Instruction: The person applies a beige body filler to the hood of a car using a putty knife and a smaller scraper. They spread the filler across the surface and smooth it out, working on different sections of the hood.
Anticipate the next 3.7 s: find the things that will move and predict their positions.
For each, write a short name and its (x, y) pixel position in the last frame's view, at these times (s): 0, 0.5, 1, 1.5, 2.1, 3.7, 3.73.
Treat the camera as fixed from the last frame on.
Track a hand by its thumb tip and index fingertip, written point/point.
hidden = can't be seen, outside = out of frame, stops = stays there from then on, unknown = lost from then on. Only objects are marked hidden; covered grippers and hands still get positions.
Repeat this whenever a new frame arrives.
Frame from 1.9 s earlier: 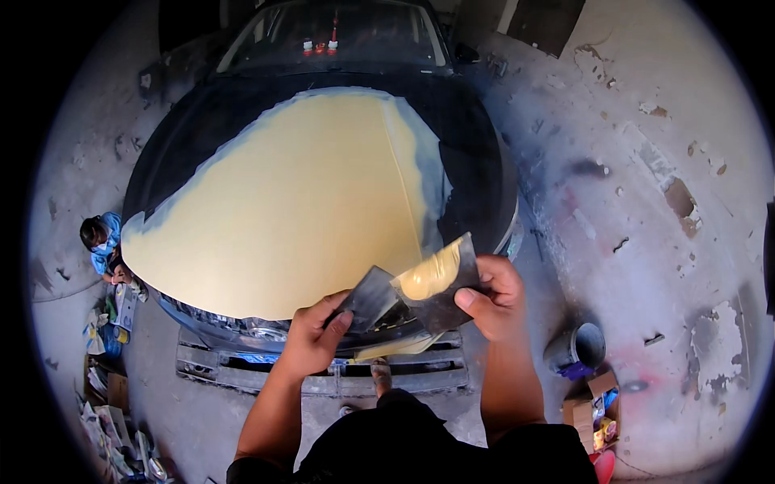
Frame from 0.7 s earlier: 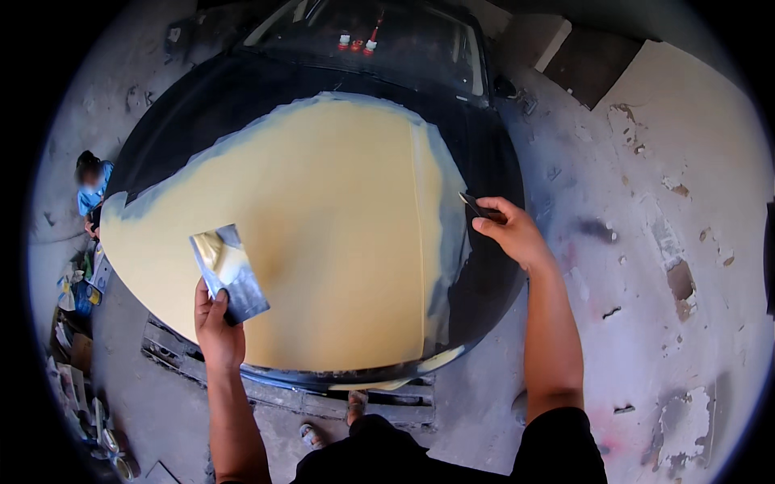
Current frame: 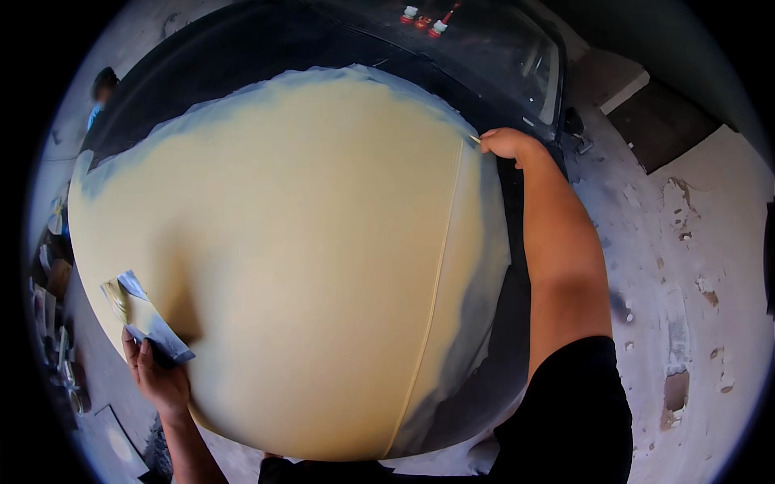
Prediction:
shiny metal putty knife: (145, 319) (145, 322) (148, 311) (156, 297) (158, 289) (154, 280) (153, 279)
small dark scraper: (481, 142) (471, 139) (463, 164) (452, 221) (433, 317) (379, 462) (379, 462)
left hand: (142, 347)/(132, 317) (142, 351)/(131, 321) (145, 342)/(135, 310) (149, 329)/(143, 297) (152, 318)/(147, 290) (143, 305)/(142, 278) (143, 304)/(143, 277)
right hand: (482, 153)/(477, 143) (476, 147)/(470, 141) (473, 179)/(461, 166) (458, 240)/(450, 226) (438, 338)/(436, 303) (370, 481)/(376, 462) (369, 480)/(376, 462)

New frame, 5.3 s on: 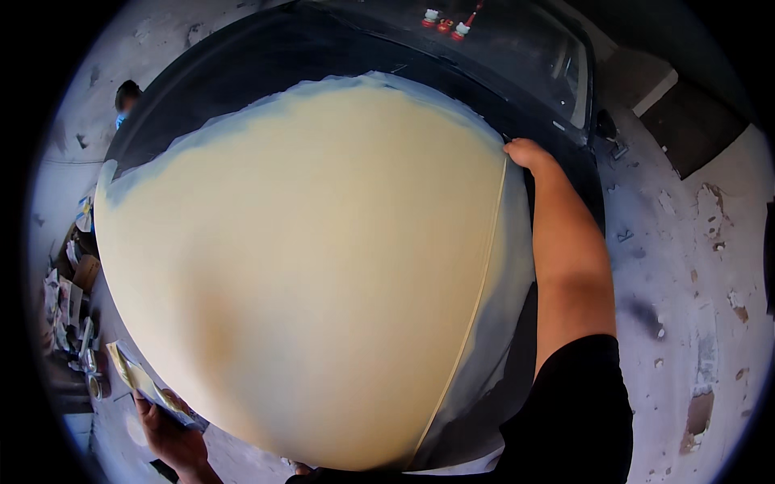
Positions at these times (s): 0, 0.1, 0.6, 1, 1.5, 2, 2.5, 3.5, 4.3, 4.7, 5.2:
shiny metal putty knife: (153, 387) (150, 386) (155, 389) (149, 403) (161, 417) (186, 432) (272, 483) (206, 426) (192, 435) (193, 429) (187, 431)
small dark scraper: (509, 142) (500, 136) (472, 174) (453, 263) (401, 406) (377, 467) outside (535, 338) (508, 154) (497, 173) (485, 239)
left hand: (153, 409)/(138, 376) (151, 411)/(136, 378) (158, 414)/(146, 380) (151, 428)/(144, 396) (156, 435)/(153, 405) (177, 450)/(179, 424) outside/(259, 472) (202, 452)/(189, 416) (197, 460)/(174, 419) (196, 454)/(181, 417) (183, 455)/(174, 417)
right hand: (506, 146)/(507, 142) (495, 141)/(494, 137) (471, 189)/(471, 171) (450, 283)/(454, 251) (395, 430)/(404, 397) (366, 483)/(372, 465) outside (530, 363)/(544, 325) (505, 156)/(511, 156) (504, 182)/(502, 177) (489, 257)/(487, 241)

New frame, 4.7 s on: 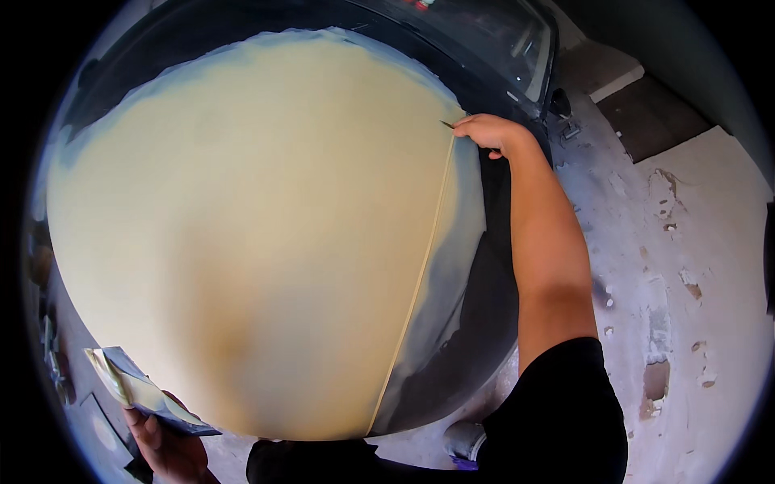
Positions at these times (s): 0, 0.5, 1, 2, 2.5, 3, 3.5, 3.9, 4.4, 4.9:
shiny metal putty knife: (145, 393) (139, 397) (143, 395) (160, 421) (181, 437) (246, 455) (244, 457) (225, 444) (223, 439) (224, 450)
small dark scraper: (453, 127) (439, 183) (422, 253) (372, 388) (362, 420) (347, 470) (383, 419) (394, 352) (349, 427) (397, 376)
left hand: (150, 423)/(132, 380) (139, 427)/(125, 382) (137, 425)/(128, 380) (153, 449)/(143, 405) (173, 462)/(164, 427) (230, 474)/(232, 448) (231, 477)/(231, 451) (214, 467)/(212, 434) (210, 462)/(211, 432) (211, 470)/(210, 439)
right hand: (459, 135)/(457, 132) (444, 198)/(440, 186) (423, 272)/(428, 245) (367, 412)/(375, 382) (357, 441)/(363, 417) outside/(349, 473) (380, 437)/(393, 411) (395, 374)/(403, 342) (339, 447)/(344, 424) (397, 397)/(404, 369)

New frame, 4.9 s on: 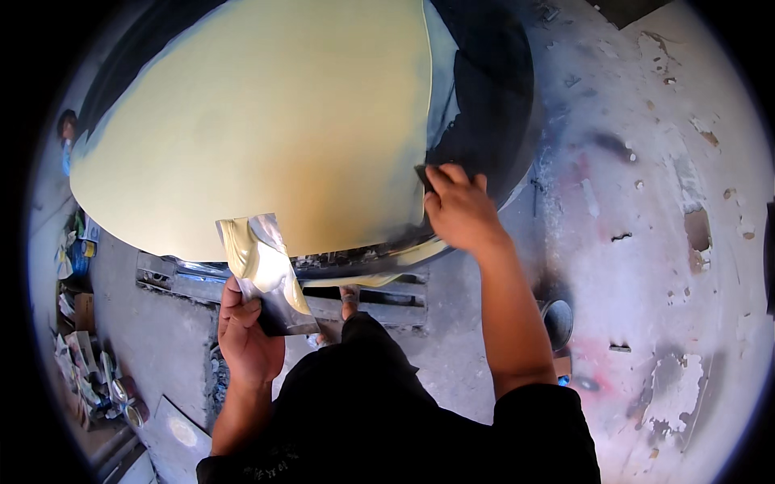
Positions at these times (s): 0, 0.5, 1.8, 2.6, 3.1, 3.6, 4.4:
shiny metal putty knife: (265, 273) (276, 274) (303, 272) (278, 196) (275, 202) (275, 210) (281, 218)
small dark scraper: (427, 180) (411, 267) (386, 287) (451, 0) outside (427, 41) (429, 140)
left hand: (252, 307)/(251, 265) (262, 306)/(263, 268) (288, 301)/(292, 264) (281, 223)/(256, 192) (283, 223)/(252, 201) (275, 239)/(256, 206) (276, 256)/(265, 215)
right hand: (433, 200)/(432, 173) (404, 295)/(408, 261) (387, 332)/(382, 289) (458, 5)/outside outside (439, 44)/(430, 41) (442, 162)/(431, 137)

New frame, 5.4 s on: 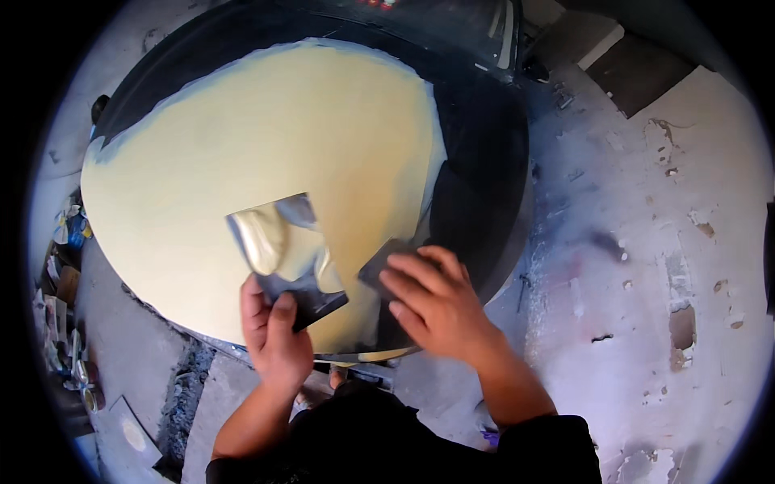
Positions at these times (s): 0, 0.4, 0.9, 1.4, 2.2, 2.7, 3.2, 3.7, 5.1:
shiny metal putty knife: (286, 260) (265, 283) (262, 299) (262, 303) (237, 341) (245, 343) (289, 294) (264, 275) (241, 337)
small dark scraper: (387, 269) (450, 109) (432, 81) (444, 102) (440, 171) (411, 228) (334, 319) (455, 101) (404, 230)
left hand: (285, 302)/(270, 263) (260, 322)/(243, 281) (261, 327)/(240, 292) (258, 333)/(243, 296) (228, 374)/(225, 333) (239, 378)/(236, 337) (274, 327)/(273, 288) (257, 312)/(244, 272) (234, 369)/(227, 327)
right hand: (403, 297)/(394, 265) (455, 114)/(453, 107) (432, 81)/(434, 83) (428, 98)/(437, 103) (427, 167)/(433, 172) (405, 231)/(414, 238) (351, 361)/(333, 325) (457, 106)/(458, 98) (411, 251)/(409, 228)

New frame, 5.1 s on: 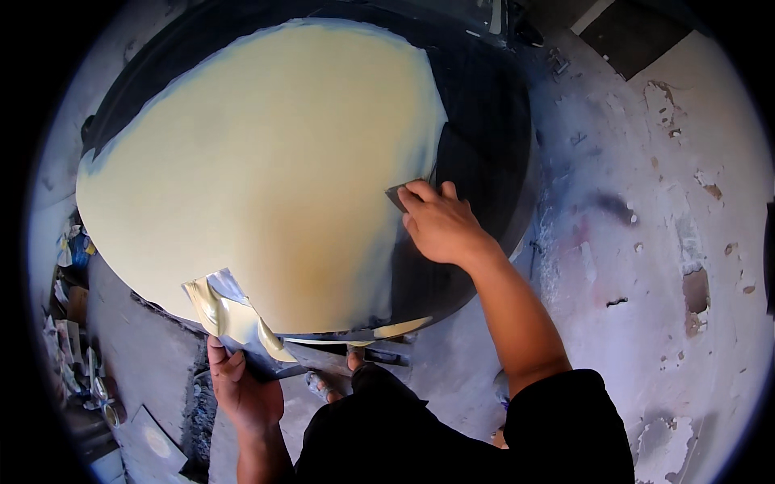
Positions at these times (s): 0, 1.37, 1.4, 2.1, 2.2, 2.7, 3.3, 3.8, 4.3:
shiny metal putty knife: (239, 324) (330, 344) (336, 346) (431, 357) (413, 351) (356, 312) (515, 271) (616, 277) (620, 225)
small dark scraper: (403, 197) (405, 373) (414, 373) (526, 257) (511, 210) (442, 139) (539, 292) (604, 295) (604, 262)
left hand: (234, 358)/(224, 315) (319, 382)/(316, 335) (324, 385)/(321, 338) (422, 386)/(417, 352) (406, 383)/(399, 349) (354, 345)/(340, 306) (514, 302)/(504, 270) (615, 291)/(611, 267) (618, 245)/(616, 221)
right hand: (412, 219)/(409, 195) (417, 389)/(410, 358) (431, 384)/(426, 352) (523, 274)/(526, 241) (512, 227)/(513, 195) (454, 151)/(443, 135) (541, 310)/(536, 288) (606, 280)/(597, 270) (609, 264)/(607, 253)

